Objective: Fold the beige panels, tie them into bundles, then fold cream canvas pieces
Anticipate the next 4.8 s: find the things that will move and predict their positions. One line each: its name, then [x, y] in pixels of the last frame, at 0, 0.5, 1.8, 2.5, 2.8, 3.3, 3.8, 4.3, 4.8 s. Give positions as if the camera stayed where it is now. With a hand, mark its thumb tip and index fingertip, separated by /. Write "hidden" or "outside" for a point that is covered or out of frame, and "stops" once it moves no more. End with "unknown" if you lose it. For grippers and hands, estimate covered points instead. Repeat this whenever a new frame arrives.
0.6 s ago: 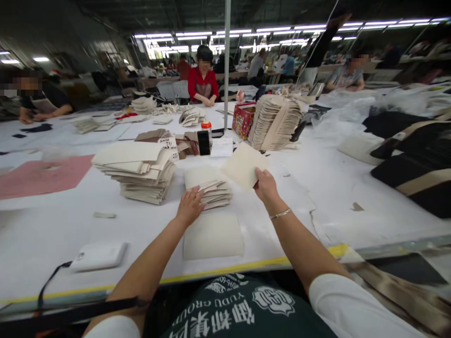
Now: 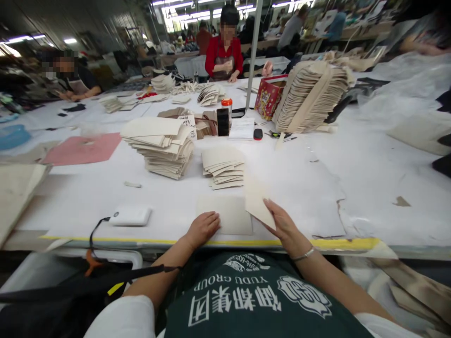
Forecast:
small cream canvas square: [259, 202] [241, 199] [229, 203] [225, 206] stops
left hand: [218, 226]/[220, 221] [196, 215]/[196, 216] [217, 234]/[224, 228] [207, 237]/[209, 230] stops
right hand: [264, 202]/[260, 199] [247, 202]/[244, 200] [242, 212]/[240, 207] [237, 213]/[234, 206] stops

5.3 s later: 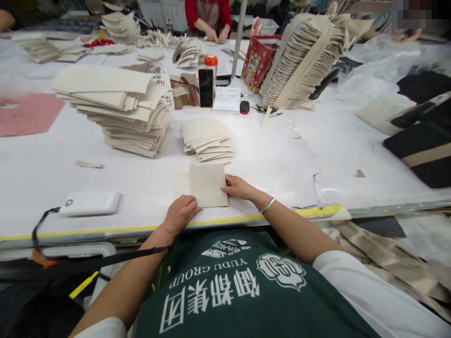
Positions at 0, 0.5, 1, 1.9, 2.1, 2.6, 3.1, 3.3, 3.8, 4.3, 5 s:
small cream canvas square: [209, 185] [209, 185] [209, 186] [208, 188] [209, 187] [209, 184] [209, 184] [211, 197] [213, 201] stops
left hand: [201, 207]/[195, 209] [201, 207]/[195, 209] [196, 209]/[198, 206] [198, 209]/[199, 203] [196, 209]/[200, 205] [213, 209]/[217, 205] [216, 208]/[220, 205] [214, 221]/[217, 215] [202, 218]/[195, 199] [202, 222]/[195, 202] [201, 219]/[193, 204]
right hand: [222, 190]/[219, 185] [223, 190]/[221, 186] [222, 190]/[223, 186] [221, 196]/[220, 191] [222, 196]/[222, 192] [222, 193]/[223, 187] [226, 195]/[227, 190] [229, 204]/[230, 201] [226, 196]/[231, 198] [226, 194]/[231, 198] [226, 189]/[231, 195]

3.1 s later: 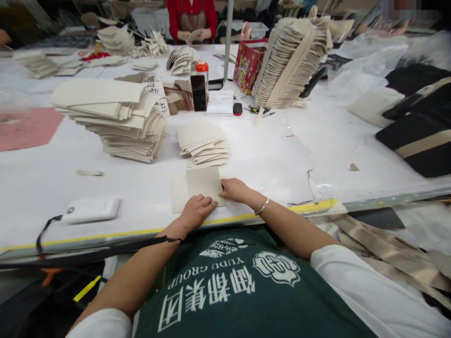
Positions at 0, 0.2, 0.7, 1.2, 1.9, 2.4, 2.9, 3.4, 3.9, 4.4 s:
small cream canvas square: [205, 186] [207, 199] [208, 202] [207, 200] [209, 200] [208, 197] [210, 198] [207, 194] [209, 192] [203, 193]
left hand: [213, 209]/[216, 206] [210, 222]/[214, 216] [199, 220]/[192, 201] [200, 224]/[192, 205] [198, 220]/[191, 206] [196, 220]/[191, 203] [196, 213]/[194, 198] [194, 201]/[194, 195] [195, 195]/[191, 184] [189, 187]/[185, 184]
right hand: [222, 196]/[223, 192] [225, 204]/[226, 201] [222, 197]/[227, 199] [222, 195]/[226, 198] [222, 190]/[227, 196] [220, 192]/[226, 195] [222, 193]/[229, 196] [223, 188]/[229, 195] [223, 187]/[226, 188] [223, 191]/[215, 188]

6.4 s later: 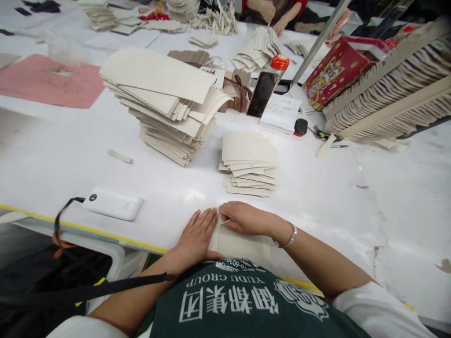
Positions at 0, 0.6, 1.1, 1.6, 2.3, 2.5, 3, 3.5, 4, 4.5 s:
large cream canvas panel: [214, 239] [214, 239] [214, 239] [210, 248] [215, 256] [217, 255] [220, 252] [214, 221] stops
small cream canvas square: [241, 241] [239, 236] [239, 236] [246, 240] [256, 251] [257, 249] [258, 243] stops
left hand: [221, 260]/[216, 216] [221, 259]/[217, 216] [227, 230]/[219, 204] [240, 231]/[230, 228] [266, 234]/[259, 231] [268, 229]/[260, 230] [266, 222]/[263, 209] [254, 268]/[256, 236] stops
right hand: [228, 221]/[223, 220] [220, 229]/[229, 201] [248, 204]/[249, 197] [271, 226]/[265, 209] [274, 236]/[271, 235] [274, 237]/[268, 234] [270, 223]/[269, 226] [266, 216]/[264, 210] [265, 222]/[262, 219] [261, 221]/[269, 214]

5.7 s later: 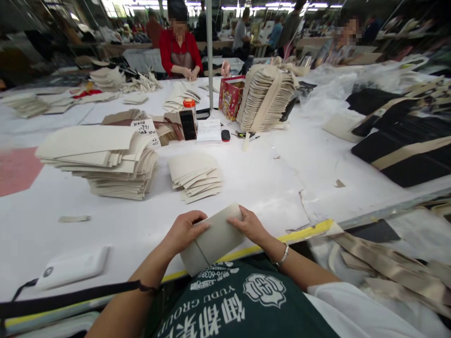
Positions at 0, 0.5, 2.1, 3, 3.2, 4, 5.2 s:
large cream canvas panel: [195, 257] [197, 256] [270, 174] [275, 180] stops
small cream canvas square: [219, 235] [223, 234] [293, 181] [297, 184] stops
large cream canvas panel: [87, 142] [87, 142] [75, 148] [208, 231] [184, 229] stops
small cream canvas square: [192, 166] [192, 166] [192, 166] [184, 167] [187, 167] [184, 156] [217, 215]
left hand: [208, 224]/[208, 224] [217, 217]/[215, 221] [108, 149]/[112, 148] [206, 238]/[205, 219] [176, 191]/[173, 184] [173, 183]/[167, 175] [184, 239]/[186, 232]
right hand: [228, 219]/[228, 209] [231, 215]/[229, 216] [268, 189]/[267, 181] [183, 175]/[183, 173] [184, 178]/[184, 175] [191, 156]/[190, 162] [224, 224]/[221, 219]

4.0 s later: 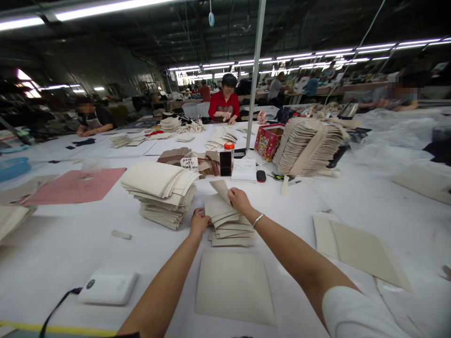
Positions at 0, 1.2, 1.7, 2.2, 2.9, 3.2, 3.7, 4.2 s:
small cream canvas square: [221, 191] [251, 268] [245, 277] [245, 280] [245, 279] [246, 279] [246, 279] [243, 274]
left hand: [208, 216]/[203, 207] [213, 290]/[216, 280] [209, 319]/[218, 310] [209, 324]/[219, 316] [209, 323]/[219, 314] [208, 324]/[218, 314] [209, 326]/[221, 315] [227, 326]/[222, 322]
right hand: [229, 193]/[228, 199] [264, 287]/[258, 277] [254, 294]/[250, 283] [252, 297]/[250, 287] [252, 297]/[250, 286] [252, 297]/[250, 286] [252, 298]/[250, 287] [251, 294]/[249, 284]

